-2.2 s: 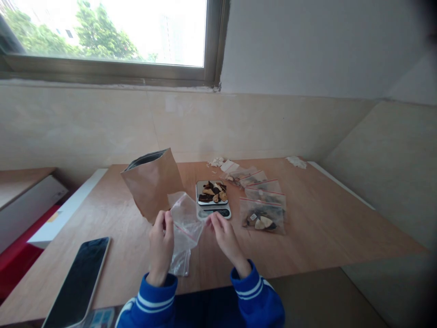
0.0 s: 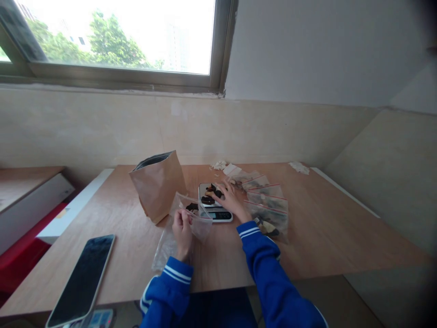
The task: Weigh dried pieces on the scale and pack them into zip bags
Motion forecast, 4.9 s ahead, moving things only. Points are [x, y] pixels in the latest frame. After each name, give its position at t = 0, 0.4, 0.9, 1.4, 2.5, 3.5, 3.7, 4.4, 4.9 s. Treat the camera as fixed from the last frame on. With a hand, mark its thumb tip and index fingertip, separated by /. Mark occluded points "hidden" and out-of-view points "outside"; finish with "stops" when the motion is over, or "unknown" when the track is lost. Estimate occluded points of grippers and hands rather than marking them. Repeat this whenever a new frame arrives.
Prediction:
handful of dried peel pieces: [217, 192] [218, 193] [219, 194] [203, 202] hidden hidden hidden hidden hidden
few dried peel pieces: [207, 200] [207, 200] [207, 200] hidden [209, 200] [225, 188] [213, 191] [190, 205] [189, 208]
right hand: [215, 195]/[216, 185] [216, 196]/[216, 189] [221, 194]/[220, 193] [201, 206]/[195, 200] [205, 197]/[219, 188] [224, 191]/[220, 187] [211, 185]/[208, 184] [191, 203]/[189, 195] [195, 207]/[186, 205]

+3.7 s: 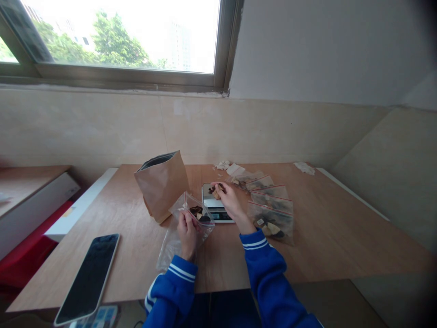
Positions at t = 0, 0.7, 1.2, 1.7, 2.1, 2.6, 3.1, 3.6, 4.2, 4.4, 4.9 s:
clear zip bag with red seal: [195, 218] [189, 217] [190, 218] [192, 218] [191, 217] [191, 222] [202, 216] [206, 219] [209, 223] [209, 222] [211, 215]
few dried peel pieces: [216, 191] [193, 205] [192, 209] hidden hidden hidden hidden hidden hidden hidden hidden
dark dried peel piece: [212, 190] [212, 190] [212, 190] [213, 190] [198, 199] hidden hidden hidden hidden hidden hidden
left hand: [187, 212]/[191, 221] [185, 213]/[190, 222] [185, 213]/[188, 221] [185, 213]/[188, 221] [184, 213]/[188, 221] [183, 217]/[187, 226] [190, 209]/[192, 213] [191, 207]/[194, 207] [190, 209]/[192, 211] [191, 210]/[193, 212] [199, 196]/[197, 200]
right hand: [215, 185]/[211, 185] [195, 203]/[192, 195] [199, 207]/[189, 205] [215, 191]/[212, 188] [191, 200]/[192, 199] [194, 206]/[185, 205] [213, 209]/[205, 210] [222, 207]/[219, 210] [227, 208]/[227, 214] [231, 208]/[226, 210] [234, 208]/[228, 211]

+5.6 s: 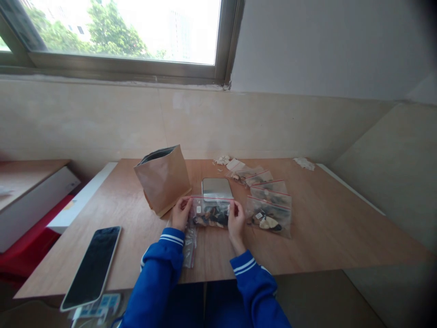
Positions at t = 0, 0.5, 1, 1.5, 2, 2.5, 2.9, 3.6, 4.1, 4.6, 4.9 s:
clear zip bag with red seal: [210, 213] [210, 214] [210, 215] [208, 216] [207, 217] [204, 222] [203, 220] [207, 218] [208, 219] [204, 221] [204, 221]
left hand: [193, 199]/[191, 200] [192, 202]/[189, 202] [193, 203]/[191, 203] [192, 204]/[191, 205] [191, 204]/[189, 206] [193, 209]/[192, 211] [190, 208]/[189, 208] [196, 207]/[194, 207] [196, 207]/[195, 209] [198, 211]/[198, 212] [197, 211]/[195, 213]
right hand: [232, 203]/[229, 203] [232, 204]/[229, 205] [232, 205]/[229, 205] [226, 206]/[225, 207] [227, 206]/[223, 206] [220, 220]/[215, 216] [220, 215]/[217, 210] [224, 210]/[223, 209] [223, 208]/[224, 200] [203, 209]/[202, 212] [203, 209]/[201, 212]

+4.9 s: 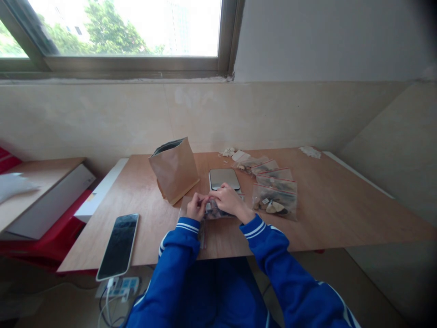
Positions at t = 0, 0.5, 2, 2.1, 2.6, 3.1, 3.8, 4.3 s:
clear zip bag with red seal: [214, 208] [211, 208] [220, 202] [220, 202] [218, 215] [222, 220] [226, 210] [289, 206]
left hand: [207, 198]/[205, 201] [205, 197]/[200, 201] [199, 195]/[199, 197] [199, 195]/[198, 197] [199, 195]/[199, 197] [201, 196]/[200, 199] [200, 196]/[201, 202] [195, 191]/[200, 199]
right hand: [212, 196]/[210, 200] [209, 194]/[209, 198] [215, 197]/[217, 199] [215, 197]/[216, 198] [224, 198]/[224, 201] [236, 198]/[234, 202] [242, 187]/[241, 192] [298, 189]/[305, 191]

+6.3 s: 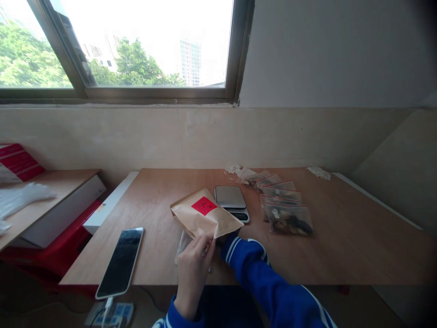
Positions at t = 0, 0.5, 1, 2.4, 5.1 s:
brown paper pouch with red label: [204, 215] [203, 212] [201, 204] [196, 193] [196, 202]
left hand: [211, 240]/[214, 241] [209, 237]/[210, 238] [201, 223]/[201, 220] [180, 200]/[181, 200] [194, 221]/[192, 218]

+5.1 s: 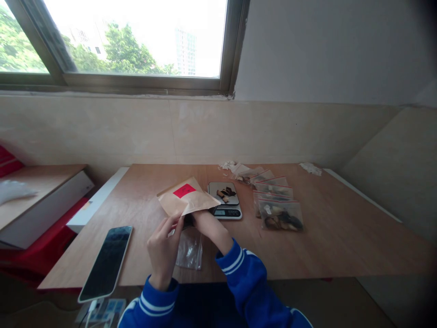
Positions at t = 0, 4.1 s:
right hand: [189, 214]/[176, 203] [182, 207]/[176, 204]

